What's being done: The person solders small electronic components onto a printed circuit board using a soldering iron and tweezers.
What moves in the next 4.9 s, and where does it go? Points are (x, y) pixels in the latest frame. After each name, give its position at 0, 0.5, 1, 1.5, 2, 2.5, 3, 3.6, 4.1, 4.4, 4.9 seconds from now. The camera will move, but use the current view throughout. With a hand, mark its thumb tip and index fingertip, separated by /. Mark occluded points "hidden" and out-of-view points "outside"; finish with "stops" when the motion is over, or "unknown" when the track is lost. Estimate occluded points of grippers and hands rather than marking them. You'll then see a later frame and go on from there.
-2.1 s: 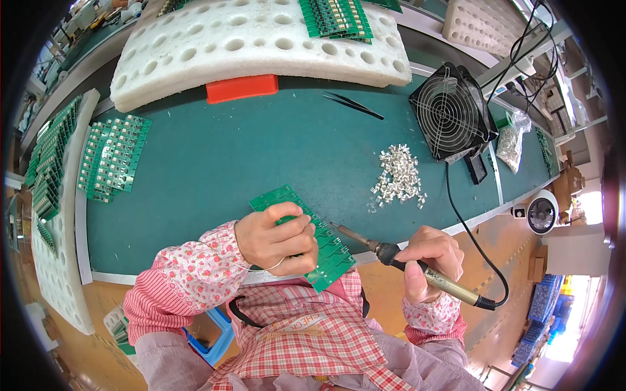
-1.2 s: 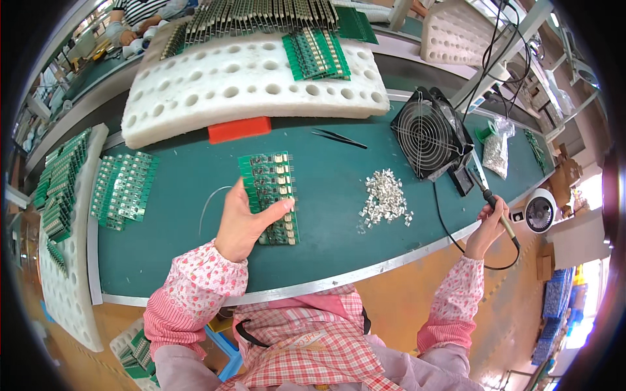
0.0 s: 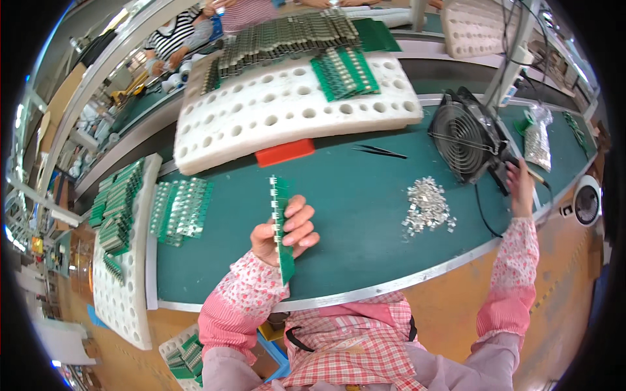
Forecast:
green circuit board panel: (281, 230) (310, 222) (317, 219) (326, 216) (330, 221) (321, 214) (329, 221) (331, 222) (332, 224) stops
thin solder wire: hidden (269, 225) (271, 223) (272, 221) (274, 219) (272, 220) (279, 223) (281, 224) (285, 223) stops
small white component: hidden hidden hidden hidden (369, 228) (364, 226) (357, 230) (357, 231) (357, 238) stops
left hand: (270, 229)/(286, 214) (311, 211)/(313, 212) (327, 228)/(322, 205) (334, 220)/(323, 199) (339, 227)/(330, 201) (331, 220)/(325, 200) (343, 231)/(340, 214) (345, 233)/(343, 218) (348, 242)/(345, 221) (348, 244)/(345, 221) (349, 247)/(347, 225)
right hand: (523, 160)/(517, 160) (463, 211)/(461, 207) (413, 211)/(413, 207) (390, 215)/(386, 214) (374, 226)/(367, 222) (368, 231)/(367, 221) (364, 234)/(363, 219) (365, 232)/(362, 225) (362, 238)/(361, 233) (363, 239)/(360, 238) (362, 241)/(361, 239)

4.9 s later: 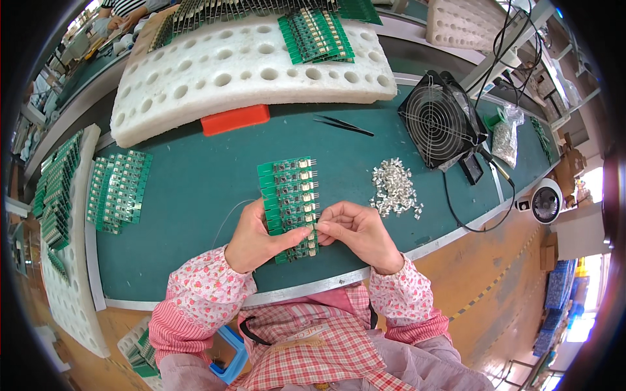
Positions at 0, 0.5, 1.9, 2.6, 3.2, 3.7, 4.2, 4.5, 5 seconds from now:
green circuit board panel: (291, 208) (289, 204) (285, 200) (311, 277) (296, 227) (275, 155) (303, 195) (278, 202) (274, 214)
soldering iron: (491, 160) (491, 160) (491, 160) (491, 160) (501, 178) (491, 156) stops
thin solder wire: (236, 206) (236, 207) (232, 210) (242, 259) (217, 221) (200, 191) (220, 221) (200, 201) (279, 155)
left hand: (307, 233)/(306, 207) (309, 236)/(306, 206) (309, 229)/(307, 214) (296, 242)/(300, 240) (290, 217)/(291, 203) (280, 177)/(264, 164) (291, 211)/(283, 201) (264, 217)/(266, 206) (292, 261)/(289, 233)
right hand: (322, 226)/(320, 223) (321, 221)/(320, 214) (321, 227)/(321, 220) (507, 168)/(498, 167) (511, 173)/(500, 164) (490, 169)/(483, 161) (335, 256)/(335, 245) (294, 222)/(298, 222) (362, 194)/(361, 200)

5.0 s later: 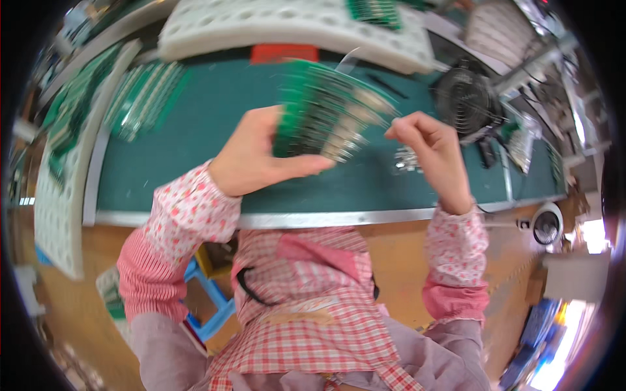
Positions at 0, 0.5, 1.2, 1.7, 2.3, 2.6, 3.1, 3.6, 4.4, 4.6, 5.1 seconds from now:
green circuit board panel: (325, 115) (331, 106) (333, 119) (326, 114) (335, 147) (343, 182) (345, 183) (345, 184) (350, 187) (351, 199) (356, 205)
soldering iron: (510, 152) (510, 152) (510, 152) (510, 152) (510, 152) (508, 156) (520, 193) (478, 195) (477, 184) (462, 178) (447, 164)
thin solder wire: (345, 61) (360, 78) (364, 92) (358, 93) (345, 107) (284, 152) (309, 164) (327, 170) (328, 174) (330, 189) (325, 194)
left hand: (330, 168)/(334, 139) (350, 129)/(349, 117) (352, 140)/(351, 129) (349, 139)/(348, 129) (335, 137)/(336, 121) (332, 152)/(337, 145) (332, 158)/(337, 153) (334, 157)/(334, 159) (335, 160)/(334, 163) (337, 172)/(340, 171) (342, 176)/(340, 181)
right hand: (402, 128)/(398, 137) (408, 174)/(412, 170) (382, 145)/(373, 141) (370, 150)/(368, 141) (471, 159)/(472, 150) (519, 169)/(508, 165) (531, 197)/(523, 191) (488, 201)/(480, 197) (476, 200)/(474, 194) (445, 193)/(447, 180) (418, 194)/(421, 181)

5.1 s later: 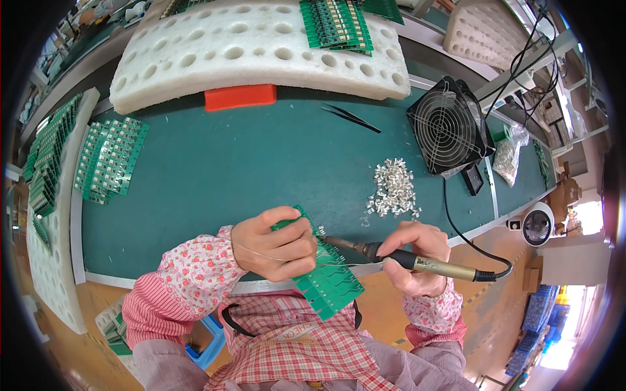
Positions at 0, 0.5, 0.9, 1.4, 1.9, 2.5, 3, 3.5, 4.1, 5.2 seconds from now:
green circuit board panel: (321, 269) (320, 268) (305, 252) (271, 169) (269, 170) (277, 172) (288, 185) (289, 184) (293, 178) (301, 177)
soldering iron: (405, 259) (415, 258) (494, 226) (493, 171) (490, 183) stops
thin solder wire: (289, 261) (288, 259) (247, 226) (300, 131) (297, 132) (307, 136) (311, 145) (310, 144) (324, 143) (235, 202)
small white component: hidden hidden hidden hidden hidden hidden (355, 210) (356, 205) (331, 214) (324, 216)
left hand: (305, 240)/(303, 247) (306, 238)/(300, 248) (294, 229)/(294, 231) (298, 198)/(293, 182) (293, 197)/(288, 182) (300, 198)/(294, 180) (307, 207)/(306, 188) (309, 208)/(309, 184) (311, 213)/(312, 185) (317, 223)/(316, 196)
right hand: (381, 263)/(386, 248) (396, 262)/(402, 248) (488, 219)/(485, 216) (493, 167)/(486, 161) (487, 190)/(483, 184) (473, 213)/(474, 214) (365, 204)/(349, 203) (364, 205)/(349, 200) (336, 218)/(335, 209) (330, 213)/(326, 210)

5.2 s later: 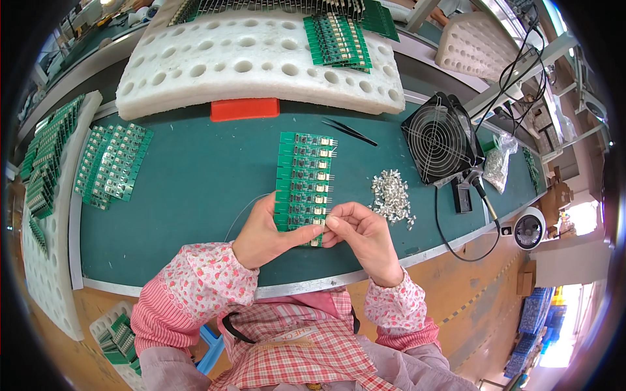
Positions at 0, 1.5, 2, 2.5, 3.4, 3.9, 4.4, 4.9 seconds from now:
green circuit board panel: (304, 188) (301, 187) (287, 172) (293, 172) (308, 180) (312, 182) (313, 180) (301, 177)
small white component: hidden hidden (319, 234) (338, 224) (326, 226) (328, 228) (325, 228) (321, 227)
left hand: (320, 230)/(319, 206) (314, 226)/(311, 210) (304, 208)/(299, 179) (313, 217)/(308, 191) (318, 229)/(319, 203) (320, 234)/(322, 206) (321, 235)/(321, 205) (316, 230)/(315, 202)
right hand: (332, 221)/(327, 218) (330, 225)/(333, 217) (328, 240)/(331, 232) (340, 229)/(344, 222) (335, 225)/(350, 209) (336, 227)/(347, 209) (332, 229)/(346, 212) (326, 231)/(330, 225)

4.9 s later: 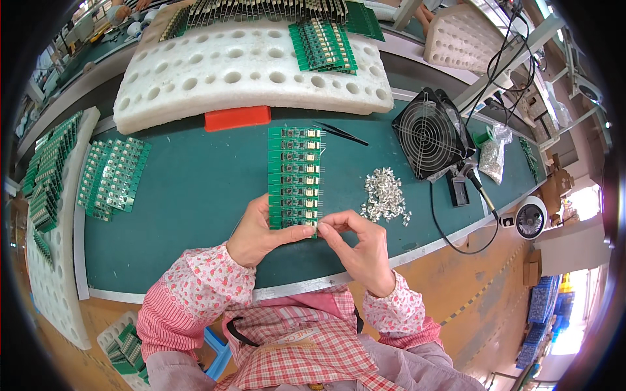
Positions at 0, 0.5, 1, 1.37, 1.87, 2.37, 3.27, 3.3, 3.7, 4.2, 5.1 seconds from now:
green circuit board panel: (294, 180) (291, 186) (321, 256) (325, 268) (327, 267) (328, 267) (338, 287) (338, 287) (337, 287) (336, 287) (271, 162)
soldering iron: (476, 183) (476, 183) (481, 183) (494, 218) (439, 266) (434, 266) (400, 268) (399, 268) (402, 272) (397, 275) (493, 193)
thin solder wire: (235, 222) (232, 222) (264, 230) (288, 248) (291, 251) (291, 251) (292, 275) (292, 275) (294, 275) (292, 275) hidden
left hand: (311, 230)/(310, 203) (308, 229)/(305, 207) (308, 242)/(302, 234) (296, 241)/(302, 236) (296, 239)/(302, 237) (294, 243)/(303, 237) (308, 260)/(315, 260) (308, 260)/(315, 260) (310, 260)/(315, 261) (314, 257)/(307, 265) (298, 208)/(291, 193)
right hand: (322, 231)/(325, 224) (342, 226)/(348, 215) (495, 182)/(481, 175) (503, 217)/(494, 218) (442, 268)/(445, 259) (433, 270)/(439, 258) (379, 268)/(387, 261) (378, 269)/(386, 261) (381, 270)/(389, 263) (379, 270)/(388, 266) (498, 186)/(494, 188)

